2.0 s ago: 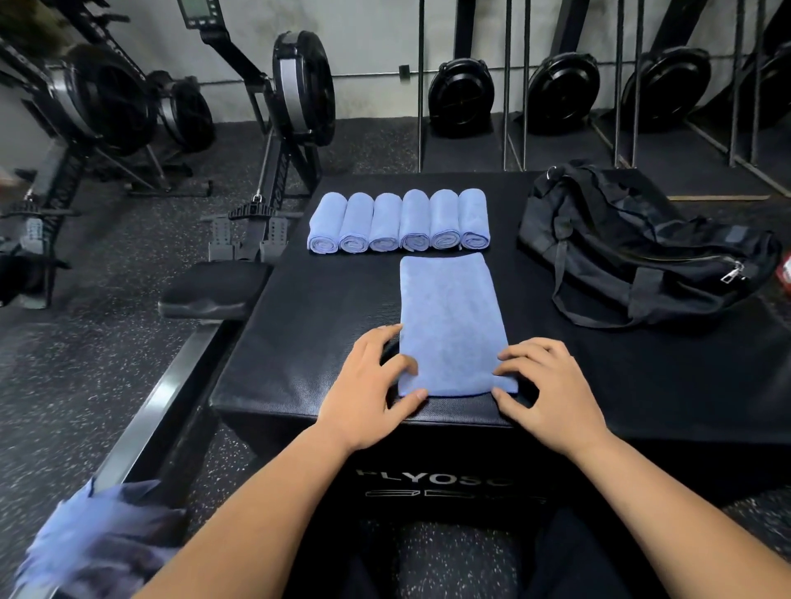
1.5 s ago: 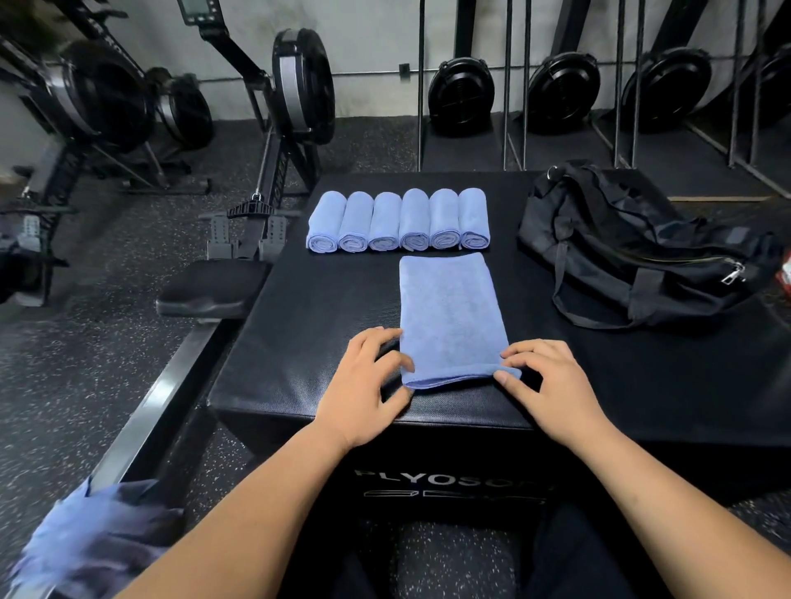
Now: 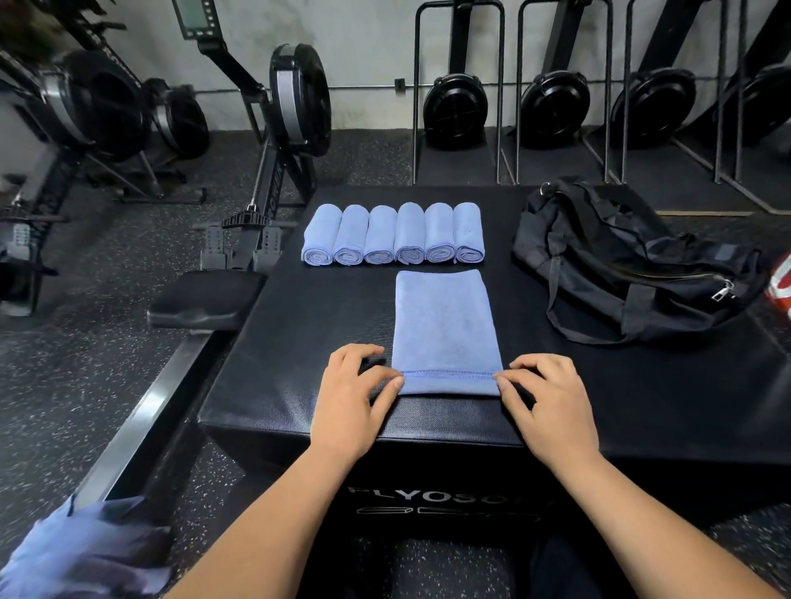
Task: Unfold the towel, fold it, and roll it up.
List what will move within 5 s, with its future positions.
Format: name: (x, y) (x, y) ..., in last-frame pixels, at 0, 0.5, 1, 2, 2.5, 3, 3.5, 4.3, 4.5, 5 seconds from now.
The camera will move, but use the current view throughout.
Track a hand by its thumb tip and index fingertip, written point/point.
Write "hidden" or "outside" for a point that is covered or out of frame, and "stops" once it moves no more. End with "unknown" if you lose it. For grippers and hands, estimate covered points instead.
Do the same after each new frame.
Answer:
light blue towel: (445, 336) (446, 331) (445, 341) (445, 334) (448, 348) (447, 345) (447, 341) (449, 356) stops
left hand: (398, 379)/(399, 377) (397, 381)/(398, 370) (397, 376)/(394, 384) (398, 381)/(396, 363) (397, 374)/(389, 379) (391, 373)/(393, 365) (399, 374)/(395, 354) stops
right hand: (503, 381)/(502, 379) (503, 389)/(502, 373) (502, 380)/(507, 388) (499, 383)/(501, 362) (500, 380)/(508, 383) (510, 375)/(505, 364) (500, 376)/(503, 356) (504, 379)/(509, 360) (507, 374)/(506, 359) (501, 375)/(505, 355)

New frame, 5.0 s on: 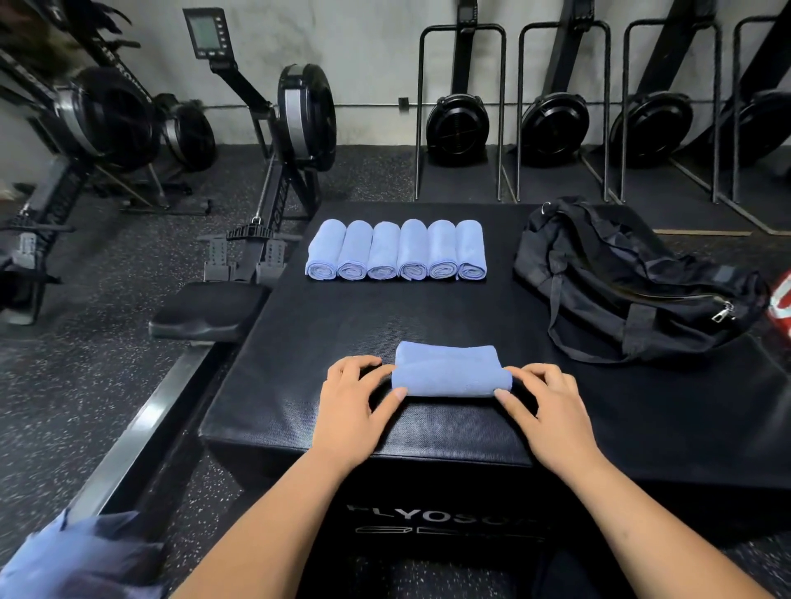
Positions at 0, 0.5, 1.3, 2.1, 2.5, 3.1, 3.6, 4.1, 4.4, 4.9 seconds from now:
light blue towel: (450, 372) (452, 388) (436, 371) (383, 366) (351, 325) (338, 256) (338, 222) (336, 224) (335, 223) (339, 228)
left hand: (401, 389)/(396, 369) (401, 383)/(395, 397) (400, 362)/(390, 359) (382, 378)/(369, 341) (345, 333)/(330, 313) (329, 282)/(322, 257) (332, 236)/(325, 227) (331, 250)/(326, 233) (332, 255)/(323, 228) (297, 255)/(284, 223)
right hand: (503, 394)/(507, 373) (501, 391)/(506, 406) (463, 373)/(469, 380) (396, 383)/(389, 386) (354, 346)/(359, 305) (343, 271)/(350, 250) (339, 226)/(351, 214) (338, 234)/(339, 221) (333, 231)/(338, 223) (305, 245)/(317, 227)

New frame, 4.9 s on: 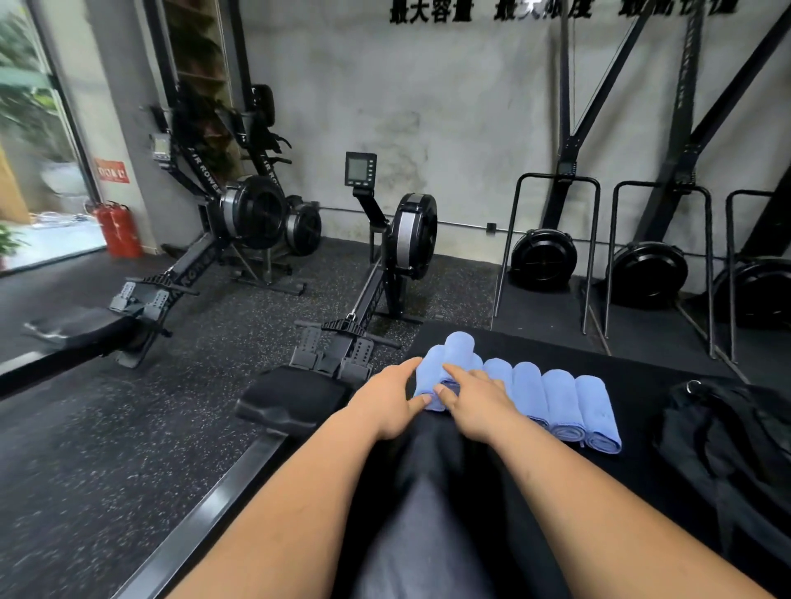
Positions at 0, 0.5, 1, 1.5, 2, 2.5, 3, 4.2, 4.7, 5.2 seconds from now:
light blue towel: outside outside outside outside outside outside outside outside outside (213, 529)
left hand: (429, 397)/(418, 357) (290, 486)/(274, 429) outside outside outside outside outside outside outside (123, 485)/(114, 488)
right hand: (437, 385)/(446, 364) (303, 450)/(317, 400) outside/(130, 541) outside outside outside outside outside (14, 555)/outside (264, 409)/(257, 406)

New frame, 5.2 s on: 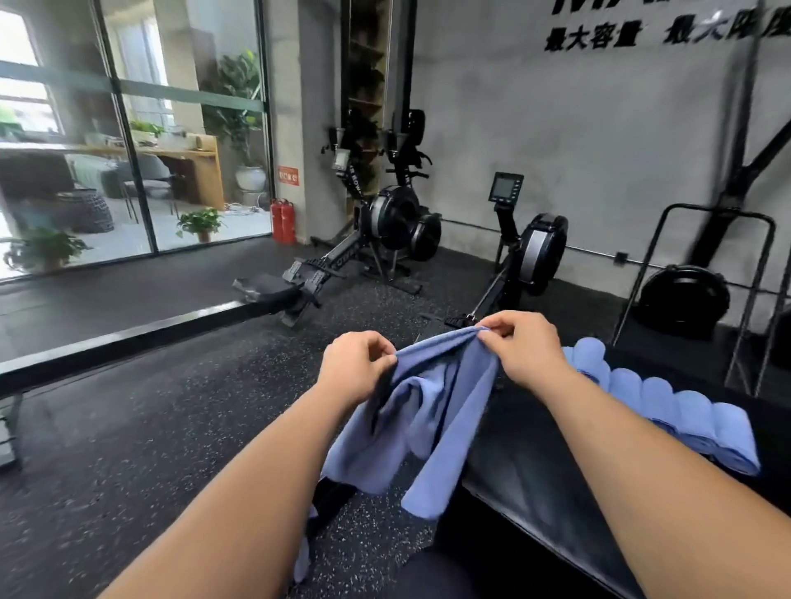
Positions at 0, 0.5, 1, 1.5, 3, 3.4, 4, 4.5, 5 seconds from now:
light blue towel: (418, 414) (584, 436) (714, 577) (669, 551) (692, 560) (712, 570) (710, 568) (707, 568) (695, 557)
left hand: (392, 362)/(391, 360) (574, 335)/(577, 336) (690, 527)/(701, 509) (625, 511)/(611, 486) (627, 440)/(635, 418) (698, 542)/(687, 526) (686, 546)/(670, 484) (699, 538)/(664, 501) (684, 515)/(659, 462)
right hand: (482, 335)/(478, 332) (712, 373)/(704, 366) outside (734, 545)/(730, 530) (760, 547)/(774, 539) (760, 551)/outside (764, 566)/outside (771, 526)/outside (726, 513)/(755, 499)

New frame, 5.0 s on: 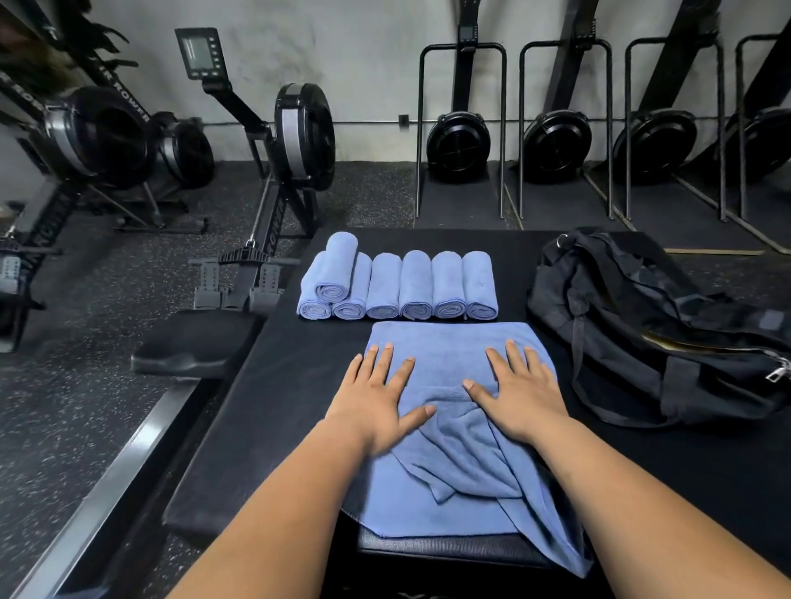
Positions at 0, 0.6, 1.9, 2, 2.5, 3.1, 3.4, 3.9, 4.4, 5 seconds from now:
light blue towel: (455, 430) (462, 436) (475, 446) (472, 443) (465, 465) (471, 465) (476, 458) (486, 448) (477, 429) (480, 490)
left hand: (431, 405)/(410, 353) (417, 444)/(410, 404) (392, 396)/(391, 397) (394, 381)/(394, 383) (369, 524)/(377, 465) (351, 499)/(346, 501) (377, 477)/(373, 466) (378, 410)/(373, 415) (414, 421)/(403, 424) (378, 464)/(367, 477)
right hand: (467, 378)/(491, 345) (496, 455)/(506, 396) (558, 428)/(570, 448) (576, 396)/(577, 410) (492, 564)/(495, 510) (584, 442)/(577, 447) (570, 450)/(577, 439) (608, 414)/(602, 416) (551, 416)/(552, 420) (583, 475)/(593, 481)

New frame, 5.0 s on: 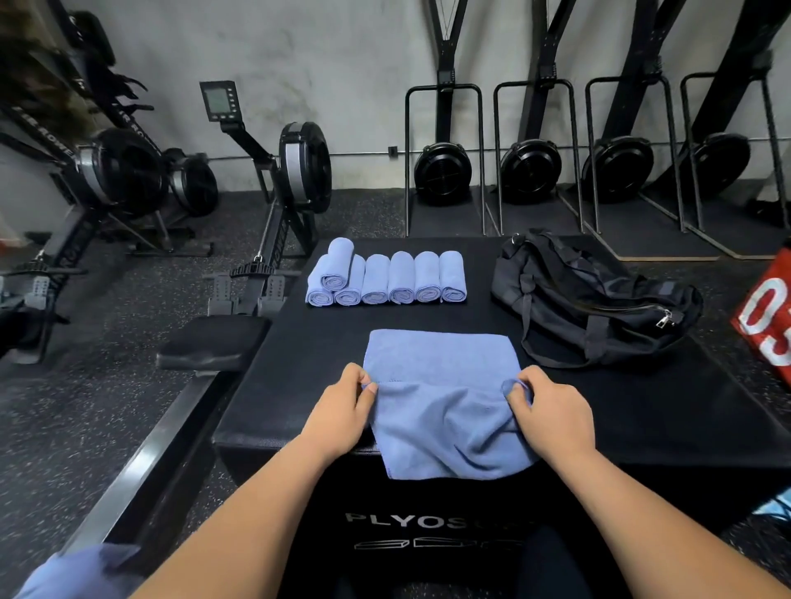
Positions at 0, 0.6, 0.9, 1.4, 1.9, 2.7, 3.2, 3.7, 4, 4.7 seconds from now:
light blue towel: (445, 401) (448, 385) (445, 380) (443, 382) (444, 382) (445, 376) (447, 354) (444, 288) (446, 273) (436, 278)
left hand: (371, 385)/(364, 394) (369, 322)/(367, 327) (372, 322)/(371, 326) (373, 328)/(372, 331) (377, 330)/(375, 334) (374, 325)/(370, 328) (356, 293)/(354, 296) (324, 191)/(320, 198) (317, 169)/(313, 175) (302, 178)/(295, 187)
right hand: (518, 389)/(525, 393) (519, 336)/(518, 340) (507, 333)/(505, 338) (511, 337)/(510, 338) (506, 337)/(508, 337) (507, 336)/(511, 324) (519, 309)/(526, 300) (560, 207)/(568, 204) (561, 167)/(571, 168) (533, 170)/(546, 173)

